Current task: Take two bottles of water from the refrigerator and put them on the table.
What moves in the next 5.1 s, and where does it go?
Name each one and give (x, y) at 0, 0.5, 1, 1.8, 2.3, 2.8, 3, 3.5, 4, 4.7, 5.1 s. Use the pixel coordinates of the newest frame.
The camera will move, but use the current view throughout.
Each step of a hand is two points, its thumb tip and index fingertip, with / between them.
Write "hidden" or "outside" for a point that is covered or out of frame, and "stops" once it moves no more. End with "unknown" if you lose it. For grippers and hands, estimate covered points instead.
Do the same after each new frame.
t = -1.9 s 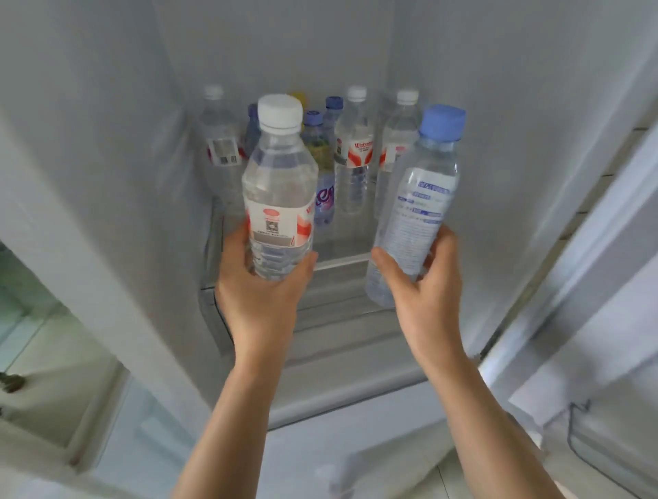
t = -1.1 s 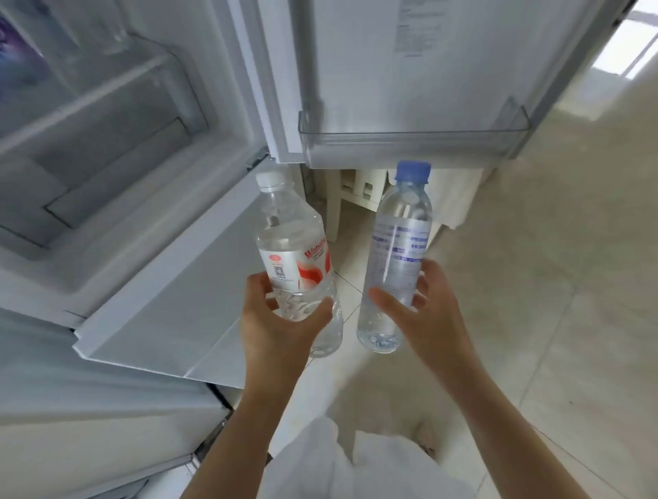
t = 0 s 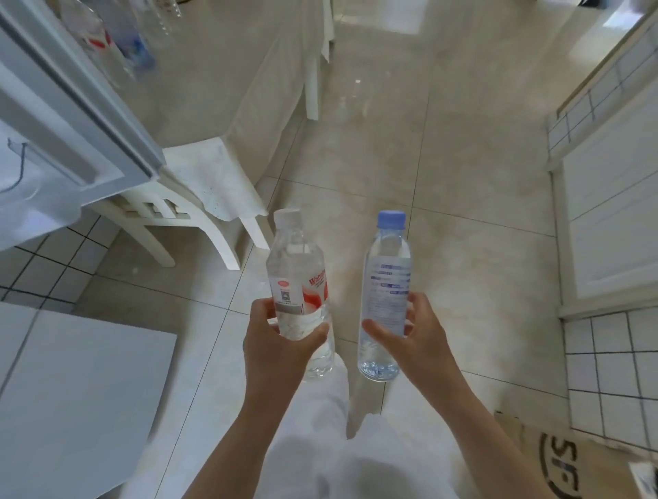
clear water bottle with white cap and red label: (301, 293) (301, 142) (289, 61) outside outside outside outside (170, 2) outside stops
tall water bottle with blue cap and pale label: (385, 296) (368, 136) (340, 42) outside outside outside outside outside stops
left hand: (327, 327)/(289, 303) (321, 171)/(291, 156) (310, 80)/(281, 76) (229, 12)/(210, 12) outside outside (184, 3)/outside (187, 6)/(166, 11) outside/(161, 3) (203, 21)/(196, 19) (283, 74)/(275, 73)
right hand: (361, 322)/(388, 294) (352, 160)/(375, 149) (330, 68)/(344, 61) outside outside outside outside (195, 6)/outside (194, 5)/outside (216, 7)/(208, 4) (261, 48)/(254, 52)

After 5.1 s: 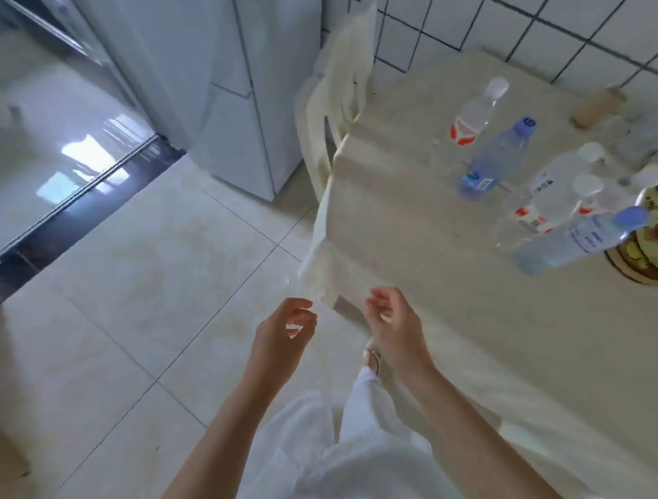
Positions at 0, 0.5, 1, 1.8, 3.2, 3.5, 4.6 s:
left hand: (311, 321)/(313, 310) (81, 406)/(71, 396) outside outside outside outside outside
right hand: (367, 303)/(370, 293) (137, 357)/(139, 345) outside/(5, 267) outside outside outside outside

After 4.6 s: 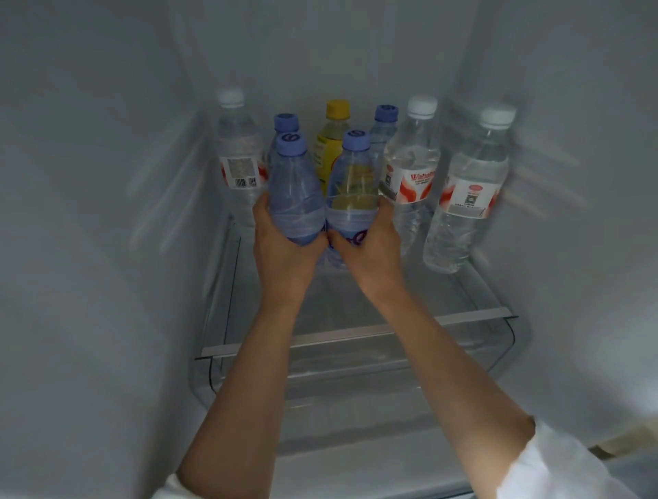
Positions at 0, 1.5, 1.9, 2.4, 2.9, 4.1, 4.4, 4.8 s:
small blue Ganten water bottle: (296, 198) outside hidden hidden hidden hidden hidden hidden
small blue Ganten water bottle: (353, 196) outside hidden hidden hidden hidden hidden hidden
left hand: (332, 221)/(282, 191) outside unknown
right hand: (328, 228)/(363, 196) outside unknown

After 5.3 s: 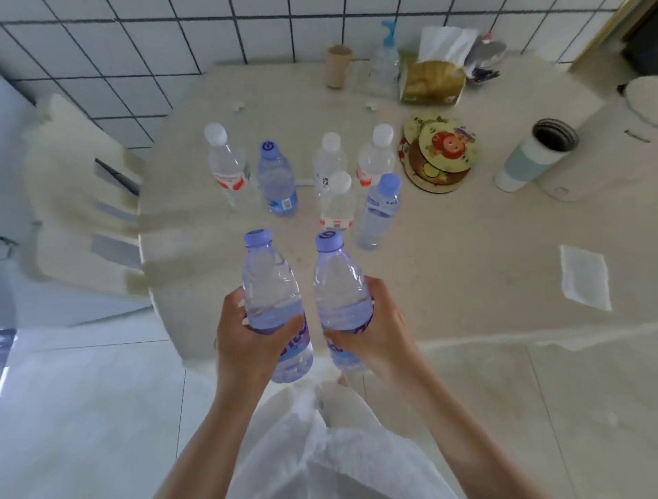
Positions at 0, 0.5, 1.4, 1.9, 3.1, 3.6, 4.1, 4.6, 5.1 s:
small blue Ganten water bottle: (276, 307) (208, 210) (210, 185) (209, 190) (180, 297) hidden hidden hidden hidden
small blue Ganten water bottle: (342, 300) (263, 198) (248, 177) (249, 185) (232, 294) hidden hidden hidden hidden
left hand: (297, 317)/(264, 297) (250, 246)/(211, 232) (253, 226)/(222, 206) (245, 225)/(215, 206) outside outside outside outside outside
right hand: (328, 336)/(350, 291) (269, 258)/(290, 232) (263, 231)/(276, 213) (265, 239)/(292, 211) outside/(197, 497) outside outside outside outside

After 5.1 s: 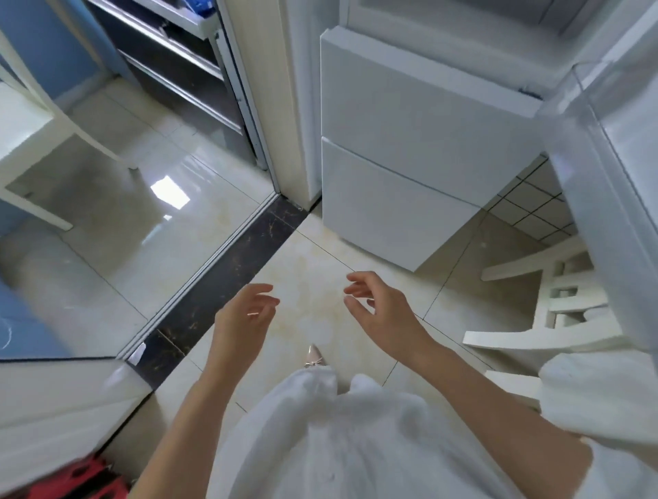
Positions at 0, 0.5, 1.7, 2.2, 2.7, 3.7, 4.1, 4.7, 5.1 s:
clear water bottle with white cap and red label: hidden hidden outside outside outside outside outside (402, 307) (443, 472)
clear water bottle with white cap and red label: hidden hidden outside outside outside outside (482, 13) (390, 385) outside
left hand: (269, 306)/(274, 292) (327, 166)/(338, 149) outside outside outside outside (436, 28)/outside (364, 334)/(404, 311) (390, 471)/(431, 448)
right hand: (348, 297)/(348, 278) (386, 171)/(392, 159) outside outside outside outside (430, 34)/(487, 56) (359, 339)/(392, 401) outside

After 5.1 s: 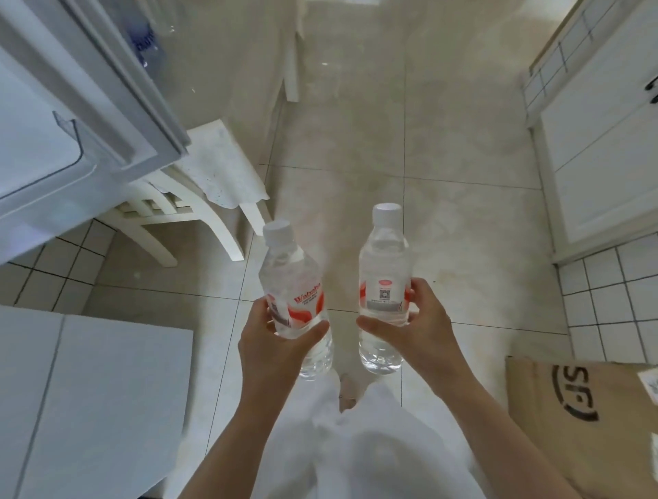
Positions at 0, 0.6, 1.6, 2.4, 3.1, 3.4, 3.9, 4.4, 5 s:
clear water bottle with white cap and red label: (296, 298) (285, 121) outside outside outside outside outside outside outside
clear water bottle with white cap and red label: (383, 288) (356, 106) outside outside outside outside outside stops
left hand: (327, 327)/(293, 303) (313, 147)/(281, 142) (261, 4)/(236, 15) outside outside outside outside outside (236, 10)/(229, 3)
right hand: (355, 323)/(388, 283) (336, 145)/(364, 126) outside outside outside outside outside outside outside

